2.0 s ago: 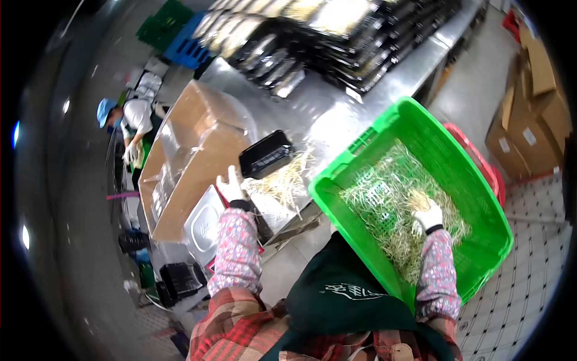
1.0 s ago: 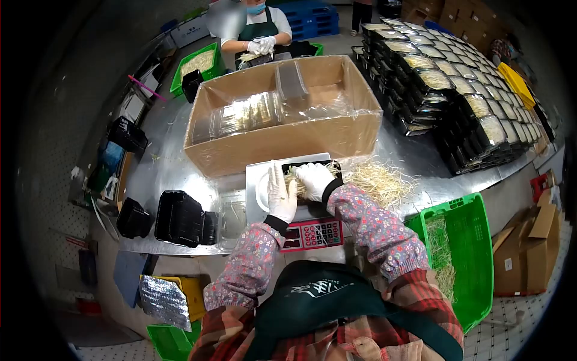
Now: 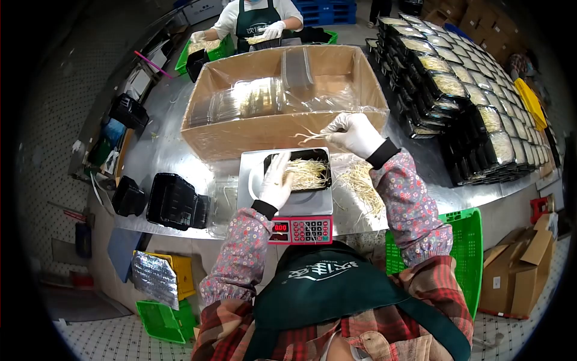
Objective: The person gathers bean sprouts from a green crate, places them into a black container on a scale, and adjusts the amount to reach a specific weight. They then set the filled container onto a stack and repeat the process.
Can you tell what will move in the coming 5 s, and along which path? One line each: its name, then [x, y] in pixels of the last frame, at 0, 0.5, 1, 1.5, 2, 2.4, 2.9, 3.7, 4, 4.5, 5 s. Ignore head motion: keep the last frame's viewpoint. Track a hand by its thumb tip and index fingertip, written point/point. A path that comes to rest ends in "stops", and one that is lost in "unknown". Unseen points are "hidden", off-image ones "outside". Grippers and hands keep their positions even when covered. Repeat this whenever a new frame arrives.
bunch of bean sprouts: [362, 186] [362, 186] [362, 186] [375, 180] [387, 174] [380, 179] [384, 177] [379, 178] [367, 174] [375, 169] [291, 162]
left hand: [289, 175]/[286, 153] [297, 176]/[298, 158] [337, 179]/[335, 148] [367, 191]/[377, 157] [370, 178]/[371, 175] [372, 193]/[375, 173] [380, 187]/[381, 165] [362, 191]/[364, 164] [365, 189]/[358, 177] [332, 186]/[337, 176] [265, 159]/[259, 146]
right hand: [327, 142]/[327, 138] [302, 172]/[300, 164] [398, 158]/[415, 132] [389, 191]/[388, 161] [407, 168]/[405, 164] [389, 177]/[392, 159] [395, 189]/[396, 176] [394, 177]/[395, 154] [372, 189]/[386, 157] [377, 179]/[379, 167] [308, 166]/[299, 142]

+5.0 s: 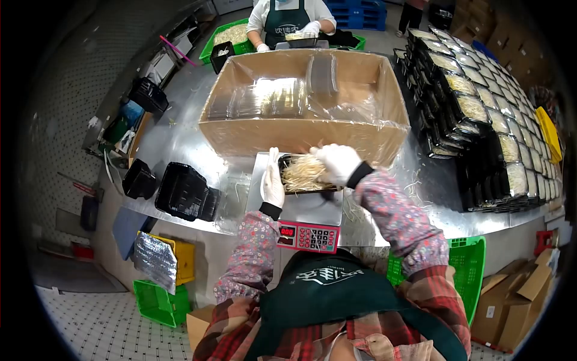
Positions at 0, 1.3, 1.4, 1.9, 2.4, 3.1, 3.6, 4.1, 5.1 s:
bunch of bean sprouts: [306, 170] [312, 172] [312, 172] [320, 174] [321, 174] [324, 173] [325, 173] [309, 175] [309, 175]
left hand: [280, 164]/[275, 150] [286, 163]/[284, 144] [275, 157]/[273, 141] [307, 177]/[309, 160] [307, 178]/[308, 159] [314, 175]/[316, 159] [316, 168]/[315, 153] [250, 157]/[250, 148] [238, 190]/[240, 183]
right hand: [323, 176]/[316, 151] [391, 172]/[392, 173] [389, 185]/[391, 178] [327, 187]/[324, 157] [365, 167]/[366, 165] [304, 171]/[321, 153] [353, 108]/[368, 95] [358, 113]/[364, 109] [319, 107]/[328, 99]

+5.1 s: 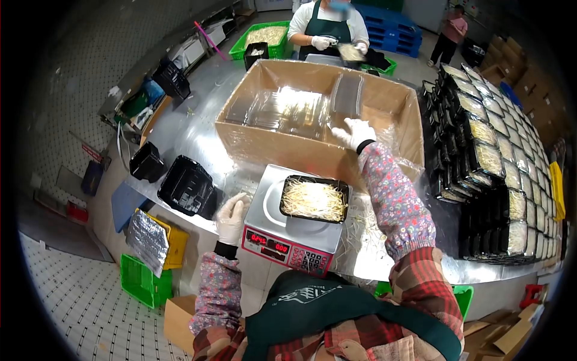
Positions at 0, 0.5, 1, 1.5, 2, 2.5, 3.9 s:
clear plastic lid: hidden hidden [345, 111] [353, 128] [349, 139] [339, 137] [316, 197]
left hand: [241, 202]/[244, 195] [253, 201]/[258, 194] [257, 200]/[261, 191] [266, 195]/[272, 187] [271, 193]/[277, 186] [263, 193]/[268, 185] [291, 180]/[291, 172]
right hand: [338, 132]/[348, 125] [344, 140]/[350, 135] [352, 129]/[355, 120] [373, 126]/[371, 118] [372, 144]/[379, 142] [349, 148]/[348, 145] [343, 186]/[345, 179]

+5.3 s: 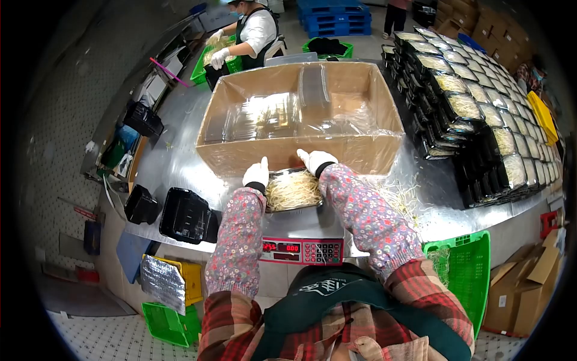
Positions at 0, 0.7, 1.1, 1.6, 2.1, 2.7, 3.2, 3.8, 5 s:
black plastic tray: [293, 190] [304, 201] [414, 181] [445, 171] stops
clear plastic lid: [293, 188] [303, 200] [412, 181] [449, 169] stops
black plastic tray: [142, 206] [142, 206] [142, 206] [142, 206] [142, 206] [142, 206] [147, 204] [391, 217] [400, 195]
bunch of bean sprouts: [293, 190] [304, 201] [412, 182] [447, 170] [447, 170] [447, 170] [447, 170] [447, 170] hidden
small clump of bean sprouts: [397, 199] [397, 199] [397, 199] [397, 199] [414, 196] [387, 197] [392, 209] [414, 212] hidden
left hand: [266, 158]/[263, 170] [276, 186]/[270, 201] [356, 191]/[356, 195] [343, 178]/[337, 166] [395, 208]/[393, 192] [194, 224]/[175, 220] [157, 218]/[151, 217] [366, 229]/[377, 228] [410, 324]/[431, 317]
right hand: [299, 154]/[310, 163] [342, 184]/[339, 196] [428, 185]/[431, 192] [463, 182]/[459, 189] [418, 184]/[416, 180] [385, 216]/[400, 184] [394, 207]/[400, 202] [413, 217]/[417, 206] [416, 327]/[431, 329]

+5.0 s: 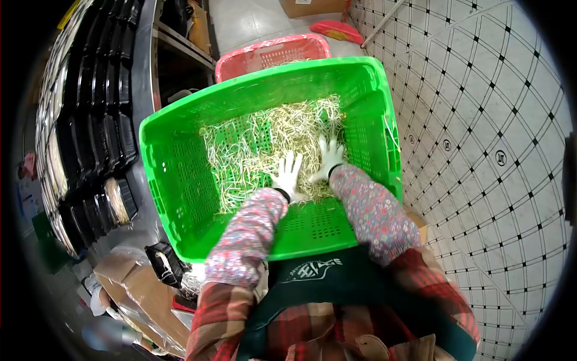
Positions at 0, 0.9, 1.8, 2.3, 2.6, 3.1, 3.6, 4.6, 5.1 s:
left hand: [305, 201]/[299, 155] [293, 143]/[292, 120] [268, 173]/[270, 164] [274, 209]/[281, 195] [280, 191]/[285, 174] [240, 206]/[242, 196] [234, 174]/[233, 160] [246, 157]/[243, 142] [238, 155]/[232, 137]
right hand: [314, 181]/[325, 136] [298, 145]/[302, 134] [306, 147]/[307, 142] [318, 194]/[314, 174] [311, 185]/[314, 168] [307, 192]/[295, 189] [289, 141]/[292, 134] [282, 154]/[287, 138] [274, 142]/[285, 128]

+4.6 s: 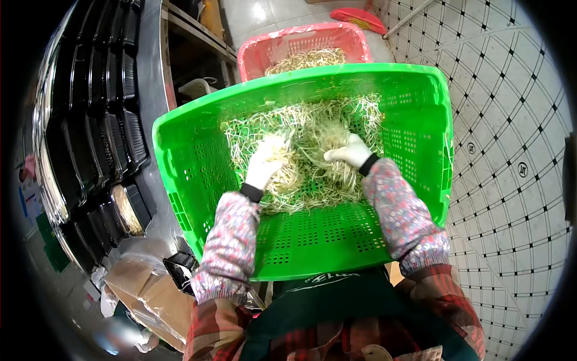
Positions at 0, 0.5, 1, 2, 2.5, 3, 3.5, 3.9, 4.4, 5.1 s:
handful of bean sprouts: hidden hidden hidden hidden [304, 153] [313, 155] [315, 150] [322, 156] [305, 149] [191, 294]
left hand: [285, 161]/[279, 143] [274, 158]/[265, 137] [259, 154]/[257, 141] [293, 143]/[286, 125] [281, 169]/[279, 153] [296, 177]/[296, 140] [295, 156]/[297, 140] [299, 166]/[310, 145] [305, 163]/[291, 145] [199, 292]/[186, 285]
right hand: [328, 160]/[330, 141] [321, 147]/[327, 129] [336, 136]/[333, 125] [302, 143]/[301, 115] [332, 147]/[326, 143] [335, 142]/[339, 109] [337, 146]/[331, 135] [338, 136]/[337, 125] [320, 160]/[320, 127] [328, 167]/[319, 144]

